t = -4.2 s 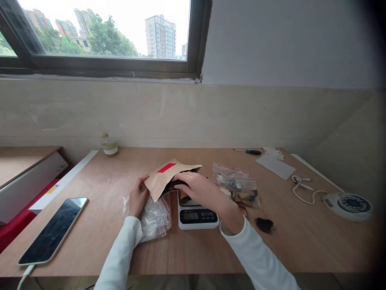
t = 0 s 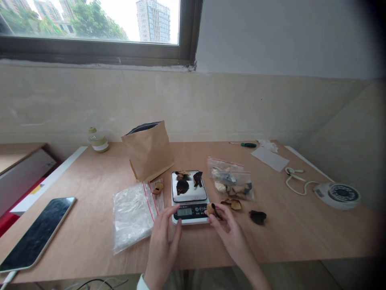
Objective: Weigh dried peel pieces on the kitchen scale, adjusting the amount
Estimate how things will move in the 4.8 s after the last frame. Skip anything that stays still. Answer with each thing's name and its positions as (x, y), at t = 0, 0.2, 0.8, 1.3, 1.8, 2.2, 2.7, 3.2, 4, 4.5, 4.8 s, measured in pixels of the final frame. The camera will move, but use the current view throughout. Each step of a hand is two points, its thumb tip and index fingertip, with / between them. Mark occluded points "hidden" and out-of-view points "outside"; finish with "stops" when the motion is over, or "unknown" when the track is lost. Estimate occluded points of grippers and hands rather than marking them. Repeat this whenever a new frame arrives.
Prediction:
stack of empty clear zip bags: (136, 213) (136, 213) (129, 214) (126, 214) (128, 213) (129, 213) (125, 215) stops
dark rounded peel piece: (258, 217) (258, 217) (258, 217) (258, 217) (258, 217) (258, 217) (258, 217) (258, 217) (258, 217) (204, 189) (200, 191)
tan oval peel piece: (157, 188) (159, 187) (154, 190) (154, 190) (154, 190) (154, 190) (152, 191) (154, 190) (151, 190) (155, 196) (153, 201)
ragged tan peel piece: (212, 210) (210, 199) (198, 194) (199, 194) (199, 194) (199, 194) (200, 194) (235, 193) (231, 197) stops
left hand: (178, 224)/(178, 209) (159, 204)/(159, 193) (143, 207)/(141, 195) (130, 214)/(125, 206) (107, 216)/(104, 206) (116, 212)/(113, 202) (155, 196)/(153, 185) (157, 193)/(157, 188) (154, 194)/(153, 188) (158, 202)/(157, 195) (156, 207)/(154, 198)
right hand: (212, 215)/(210, 207) (208, 202)/(207, 199) (206, 199)/(201, 189) (220, 223)/(212, 213) (217, 227)/(209, 223) (209, 235)/(199, 236) (199, 192)/(203, 190) (230, 188)/(232, 189) (252, 213)/(253, 209) (199, 189)/(202, 186) (209, 203)/(208, 199)

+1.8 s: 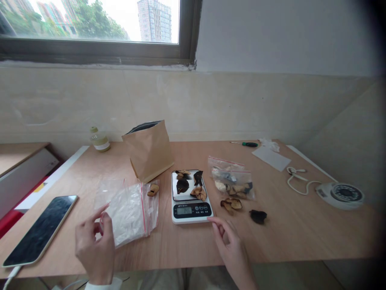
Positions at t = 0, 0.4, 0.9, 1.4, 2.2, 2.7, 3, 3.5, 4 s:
dark rounded peel piece: (258, 216) (258, 216) (258, 216) (258, 216) (257, 216) (203, 188) (200, 190) stops
tan oval peel piece: (153, 189) (153, 189) (152, 189) (154, 188) (150, 189) (154, 195) (153, 200) (157, 204) (182, 214)
ragged tan peel piece: (198, 193) (198, 193) (199, 193) (235, 192) (231, 196) (231, 196) (231, 196) (231, 196) hidden
brown cupped peel piece: (236, 205) (236, 205) (236, 205) (236, 205) (236, 205) (236, 205) (236, 205) (230, 202) (227, 203)
left hand: (106, 214)/(104, 204) (116, 210)/(113, 200) (154, 195)/(153, 184) (157, 192)/(156, 187) (154, 193)/(153, 187) (158, 200)/(157, 193) (155, 206)/(153, 197) (160, 210)/(158, 202) (183, 223)/(183, 212)
right hand: (216, 226)/(208, 222) (208, 233)/(198, 235) (199, 191)/(203, 189) (230, 187)/(231, 188) (252, 212)/(253, 208) (199, 188)/(201, 185) (208, 202)/(207, 198) (228, 211)/(229, 205) (230, 209)/(233, 206)

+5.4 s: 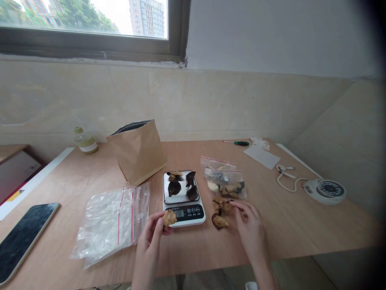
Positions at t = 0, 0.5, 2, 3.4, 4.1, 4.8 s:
dark pointed peel piece: (191, 178) (191, 178) (191, 178) (205, 167) (245, 198) (245, 198)
tan oval peel piece: (169, 217) (166, 214) (183, 192) stops
brown cupped peel piece: (220, 222) (220, 222) (222, 221) (227, 209) stops
small tan peel piece: (217, 207) (213, 196) hidden hidden (229, 203) (202, 177)
left hand: (163, 219)/(166, 215) (159, 217)/(160, 212) (126, 221)/(124, 217) (121, 222)/(119, 218) stops
right hand: (237, 208)/(232, 204) (224, 200)/(221, 197) (215, 217)/(215, 213) (203, 169)/(203, 164) (225, 202)/(217, 194) (198, 180)/(195, 177)

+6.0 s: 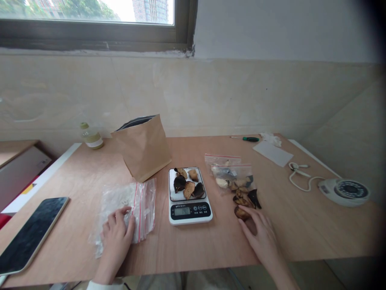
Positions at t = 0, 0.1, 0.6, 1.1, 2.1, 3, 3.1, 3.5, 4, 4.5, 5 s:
ragged tan peel piece: (242, 199) (242, 199) (242, 199) (242, 199) (243, 196) (180, 196) (179, 197) (178, 193) stops
brown cupped peel piece: (242, 213) (241, 213) (234, 213) (196, 173) (222, 208) stops
right hand: (243, 220)/(241, 208) (242, 220)/(240, 209) (234, 215)/(231, 210) (198, 174)/(194, 172) (241, 206)/(238, 197) (181, 200)/(172, 200) (180, 199)/(171, 199) (184, 197)/(176, 190) (216, 200)/(208, 197) (214, 201)/(206, 198) (181, 197)/(180, 189)

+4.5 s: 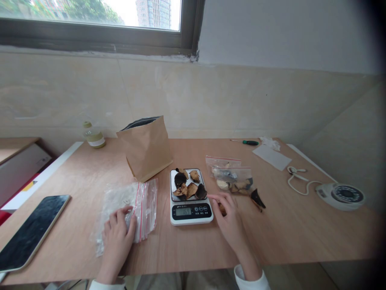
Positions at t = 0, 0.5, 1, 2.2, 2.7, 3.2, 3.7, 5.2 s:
ragged tan peel piece: (181, 192) (182, 192) (221, 186) (178, 192) stops
brown cupped peel piece: (223, 209) (223, 209) (223, 209) (223, 209) (223, 209) (226, 208) (235, 210) (195, 163)
small tan peel piece: (195, 175) (195, 175) (195, 175) (208, 172) (239, 204) (243, 203) (246, 201) (246, 201)
left hand: (132, 215)/(130, 210) (132, 216)/(130, 210) (132, 216)/(130, 210) (131, 216)/(130, 210) (130, 215)/(131, 213) (120, 217)/(117, 214) (127, 223)/(124, 228) (130, 219)/(127, 218)
right hand: (216, 201)/(208, 199) (183, 197)/(182, 189) (227, 191)/(224, 189) (203, 171)/(196, 167) (238, 205)/(235, 195) (228, 211)/(222, 207) (202, 217)/(193, 214) (194, 161)/(194, 165)

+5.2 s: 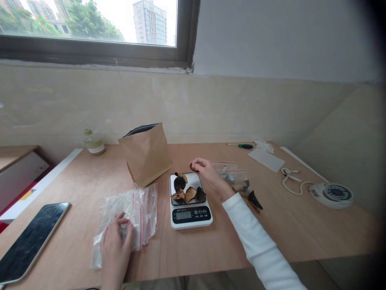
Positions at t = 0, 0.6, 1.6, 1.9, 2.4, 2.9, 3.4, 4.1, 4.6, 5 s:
narrow tan and black peel piece: (183, 177) (183, 170) (210, 195) stops
brown cupped peel piece: (194, 167) hidden (197, 172) (197, 178) (193, 180) stops
right hand: (193, 165)/(193, 169) (181, 170)/(182, 172) (196, 172)/(190, 164) (196, 174)/(188, 168) (201, 179)/(193, 176) (213, 180)/(205, 179) (242, 192)/(236, 189) (228, 200)/(224, 190) (238, 201)/(239, 190) (227, 198)/(223, 193)

